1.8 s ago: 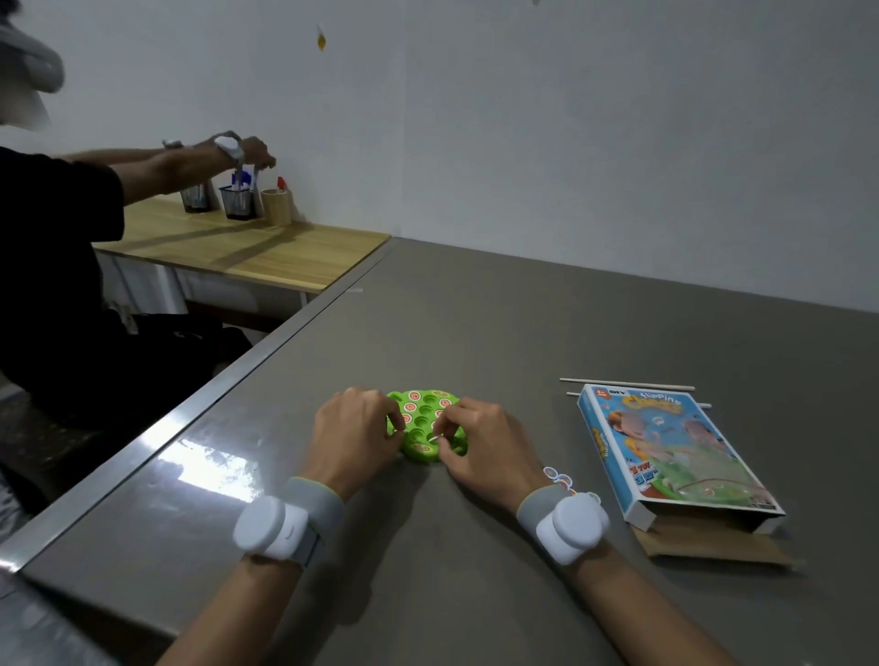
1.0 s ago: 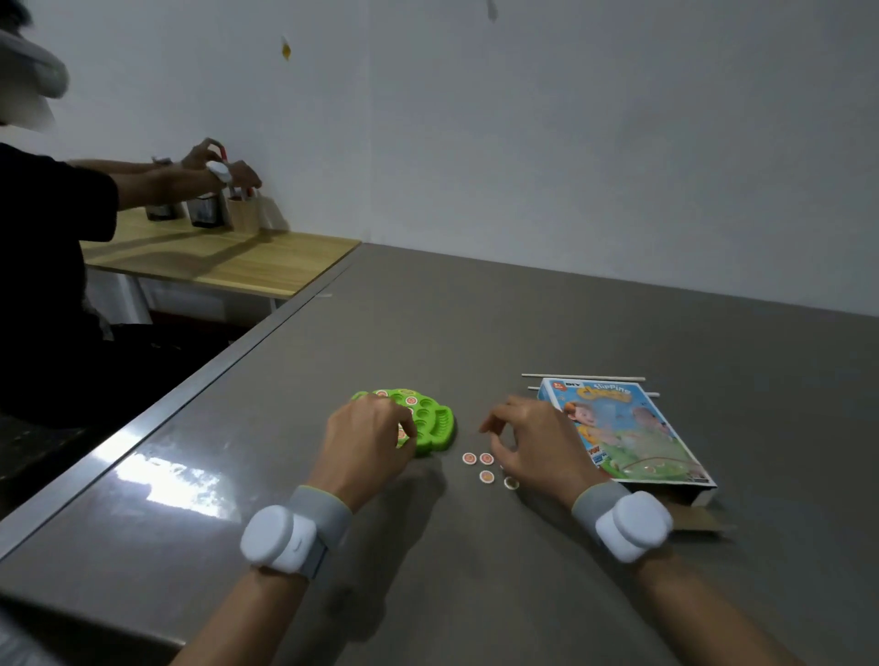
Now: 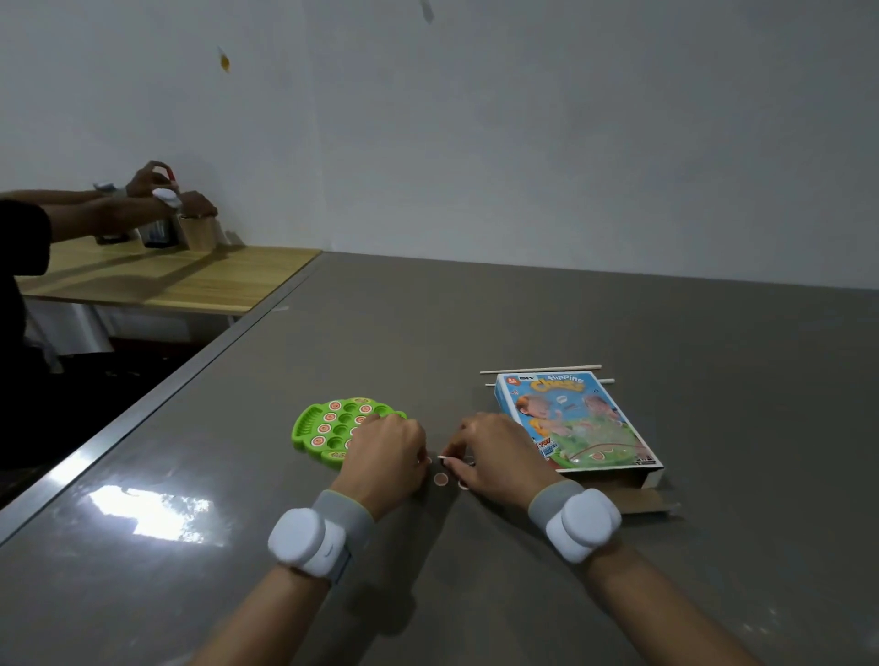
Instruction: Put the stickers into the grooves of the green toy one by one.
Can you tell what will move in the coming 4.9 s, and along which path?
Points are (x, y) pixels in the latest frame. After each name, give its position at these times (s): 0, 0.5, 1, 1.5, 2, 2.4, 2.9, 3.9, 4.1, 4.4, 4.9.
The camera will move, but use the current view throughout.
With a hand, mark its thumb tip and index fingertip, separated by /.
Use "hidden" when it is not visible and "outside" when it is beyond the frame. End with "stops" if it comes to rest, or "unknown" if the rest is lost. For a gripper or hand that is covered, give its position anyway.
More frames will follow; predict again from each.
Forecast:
small round sticker: (442, 457) (413, 432) (385, 405) (380, 407) (380, 409) (380, 409) (380, 409) hidden hidden hidden hidden
small round sticker: (427, 460) (400, 440) (375, 421) (351, 403) hidden hidden hidden hidden hidden hidden hidden
small round sticker: (441, 479) (441, 479) (441, 479) (441, 479) (441, 479) (441, 479) (442, 479) (335, 422) (334, 413) (334, 416) (332, 420)
small round sticker: hidden (481, 477) (481, 477) (481, 477) (481, 477) (481, 477) (453, 460) (398, 426) (387, 417) stops
left hand: (425, 450)/(416, 443) (370, 409)/(366, 408) (353, 396)/(350, 398) (347, 391)/(348, 389) (365, 401)/(364, 400) (428, 458)/(430, 446) (448, 463)/(442, 454) (350, 411)/(345, 408) (345, 402)/(341, 398) (342, 405)/(341, 401) (342, 410)/(341, 403)
right hand: (437, 450)/(440, 446) (410, 426)/(412, 421) (384, 401)/(386, 399) (382, 400)/(378, 397) (414, 406)/(406, 406) (474, 448)/(462, 445) (467, 463)/(465, 454) (399, 421)/(402, 416) (388, 414)/(390, 410) (381, 414)/(381, 411) (387, 420)/(381, 417)

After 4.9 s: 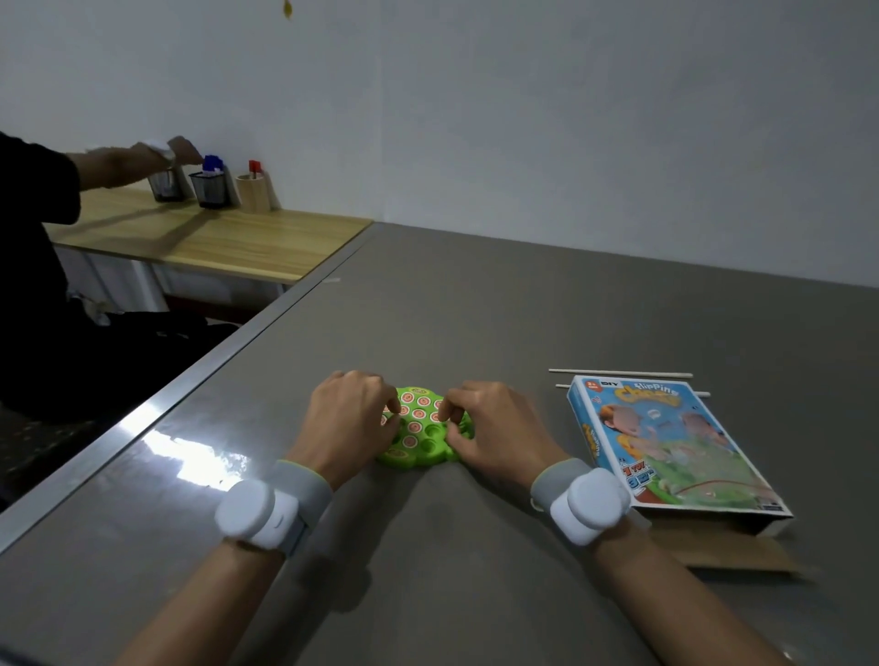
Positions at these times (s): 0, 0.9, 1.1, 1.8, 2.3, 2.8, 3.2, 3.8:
small round sticker: (539, 503) (539, 503) (531, 498) (502, 478) (406, 444) (392, 428) (390, 429) hidden
small round sticker: (549, 491) (549, 491) (554, 498) (492, 472) (451, 454) (433, 430) (434, 430) hidden
left hand: (401, 404)/(399, 395) (538, 487)/(523, 467) (543, 492)/(520, 473) (514, 466)/(502, 455) (412, 433)/(410, 425) (399, 416)/(393, 406) (397, 418)/(392, 406) (491, 461)/(488, 451)
right hand: (451, 421)/(443, 417) (573, 485)/(566, 473) (564, 495)/(568, 483) (543, 477)/(550, 479) (455, 453)/(461, 450) (438, 426)/(439, 424) (441, 428)/(436, 421) (568, 455)/(559, 449)

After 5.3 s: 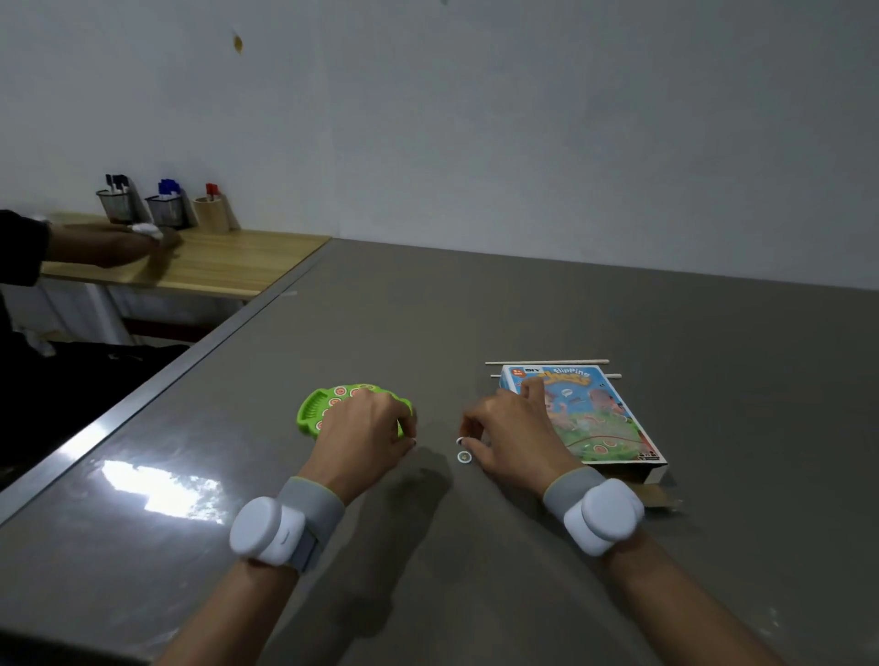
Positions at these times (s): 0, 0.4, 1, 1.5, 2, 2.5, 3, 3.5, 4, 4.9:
small round sticker: (460, 441) (391, 432) (369, 428) (369, 429) hidden hidden hidden hidden hidden hidden
small round sticker: (411, 439) (353, 427) (336, 426) hidden hidden hidden hidden hidden hidden hidden
small round sticker: (464, 457) (464, 457) (464, 457) (464, 457) (464, 457) (467, 456) (423, 434) (378, 411) (317, 390) (313, 397)
small round sticker: (502, 470) (502, 470) (502, 470) (502, 470) (502, 470) (504, 470) (505, 465) (444, 419) (402, 402) (402, 404)
left hand: (414, 431)/(411, 424) (358, 414)/(354, 408) (340, 419)/(341, 411) (336, 424)/(339, 416) (435, 442)/(434, 431) (467, 446)/(463, 432) (474, 440)/(464, 435) (389, 402)/(383, 403) (323, 382)/(325, 380) (315, 385)/(318, 382)
right hand: (458, 430)/(467, 428) (391, 424)/(395, 421) (373, 425)/(375, 425) (384, 426)/(383, 423) (487, 437)/(482, 428) (500, 462)/(505, 453) (501, 456)/(506, 447) (440, 412)/(448, 410) (400, 399)/(407, 401) (403, 404)/(407, 407)

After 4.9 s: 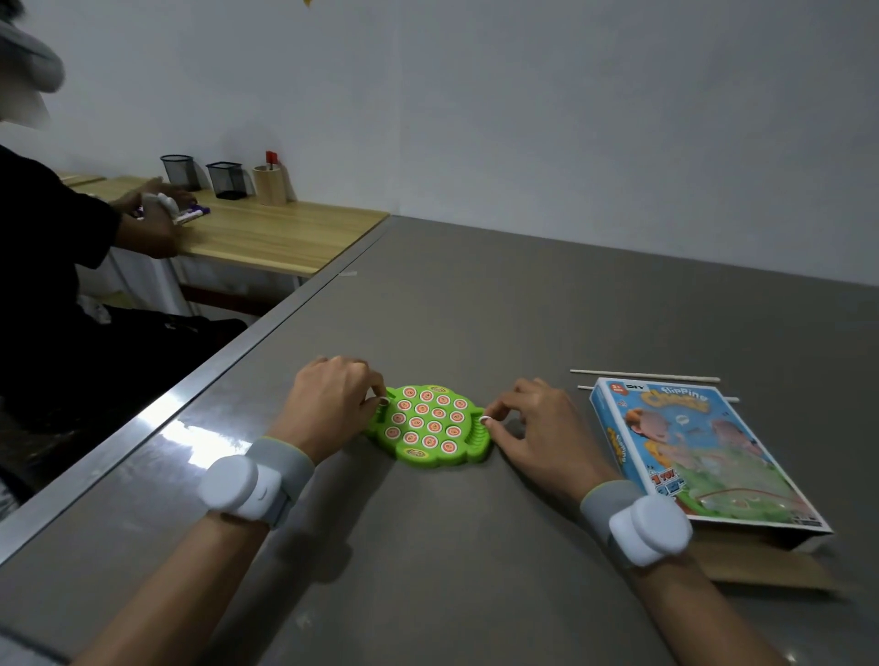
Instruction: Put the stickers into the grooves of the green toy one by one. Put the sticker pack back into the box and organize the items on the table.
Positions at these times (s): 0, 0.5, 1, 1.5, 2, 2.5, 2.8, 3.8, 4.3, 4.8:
colorful cardboard game box: (703, 457) (703, 457) (703, 457) (703, 457) (703, 457) (703, 457) (703, 457) (719, 467) (717, 467) (710, 466)
clear plastic sticker bag: hidden hidden hidden hidden hidden hidden hidden (841, 640) (781, 587) (779, 609)
left hand: (384, 387)/(386, 382) (387, 385)/(389, 378) (392, 385)/(392, 368) (402, 395)/(408, 379) (532, 414)/(532, 400) (681, 477)/(650, 436) (672, 482)/(654, 429) (730, 605)/(657, 426) (732, 613)/(655, 426) (727, 606)/(650, 424)
right hand: (485, 419)/(489, 422) (483, 419)/(487, 422) (478, 422)/(483, 423) (482, 423)/(484, 417) (588, 415)/(585, 409) (757, 457)/(759, 434) (759, 477)/(782, 459) outside (834, 574)/(815, 569) (854, 613)/(866, 568)

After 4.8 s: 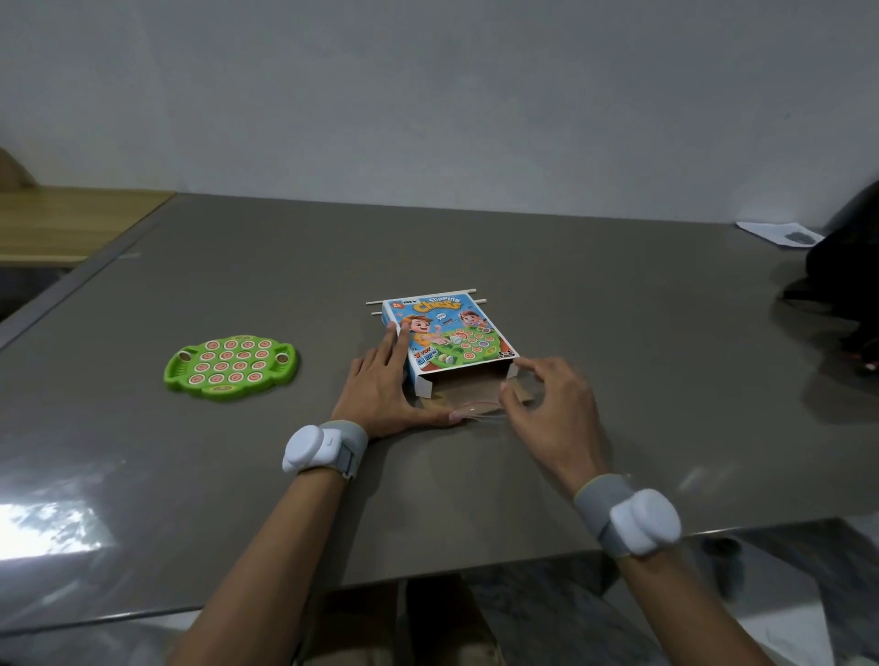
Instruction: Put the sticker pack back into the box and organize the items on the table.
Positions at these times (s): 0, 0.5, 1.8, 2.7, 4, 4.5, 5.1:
colorful cardboard game box: (448, 336) (449, 337) (450, 338) (449, 337) (447, 337) (433, 323) (187, 274)
left hand: (455, 412)/(405, 317) (456, 413)/(402, 320) (446, 387)/(404, 321) (433, 367)/(401, 321) (414, 350)/(408, 346) (401, 341)/(391, 331) (108, 308)/(124, 294)
right hand: (507, 385)/(515, 362) (468, 403)/(472, 387) (502, 376)/(519, 343) (498, 354)/(503, 346) (503, 351)/(509, 342) (488, 337)/(489, 333) (252, 294)/(263, 292)

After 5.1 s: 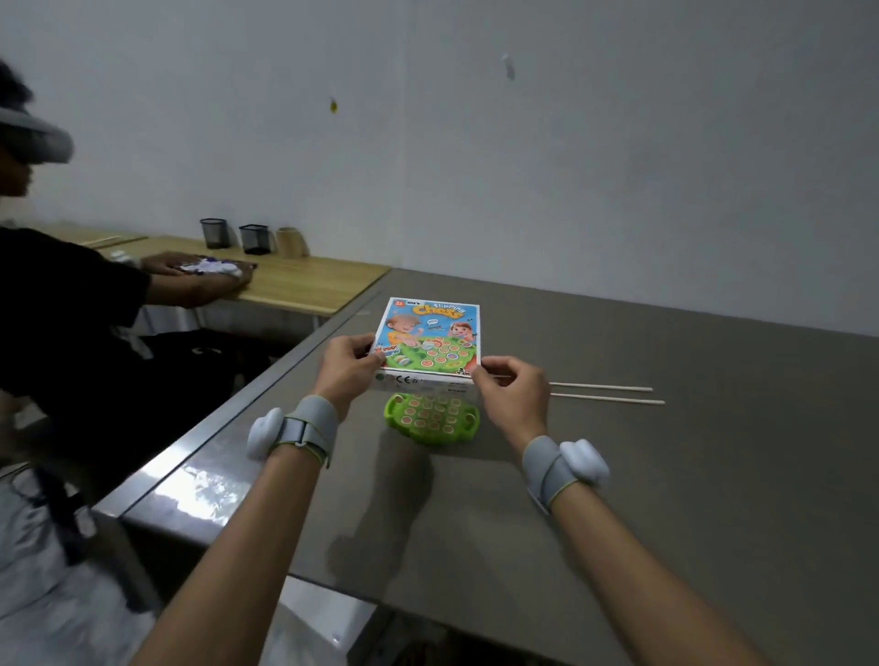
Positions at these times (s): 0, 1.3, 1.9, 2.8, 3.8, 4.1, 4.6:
green plastic game board: (431, 417) (431, 417) (431, 417) (438, 416) (571, 446) stops
colorful cardboard game box: (429, 341) (305, 393) stops
left hand: (380, 358)/(388, 349) (248, 383)/(250, 369) (386, 419)/(393, 367) (400, 426)/(406, 392) (530, 456)/(530, 417) (523, 454)/(530, 412) (581, 383)/(582, 372)
right hand: (473, 365)/(479, 364) (363, 393)/(368, 398) (469, 428)/(493, 390) (466, 437)/(473, 406) (611, 471)/(607, 432) (623, 480)/(611, 428) (630, 404)/(614, 387)

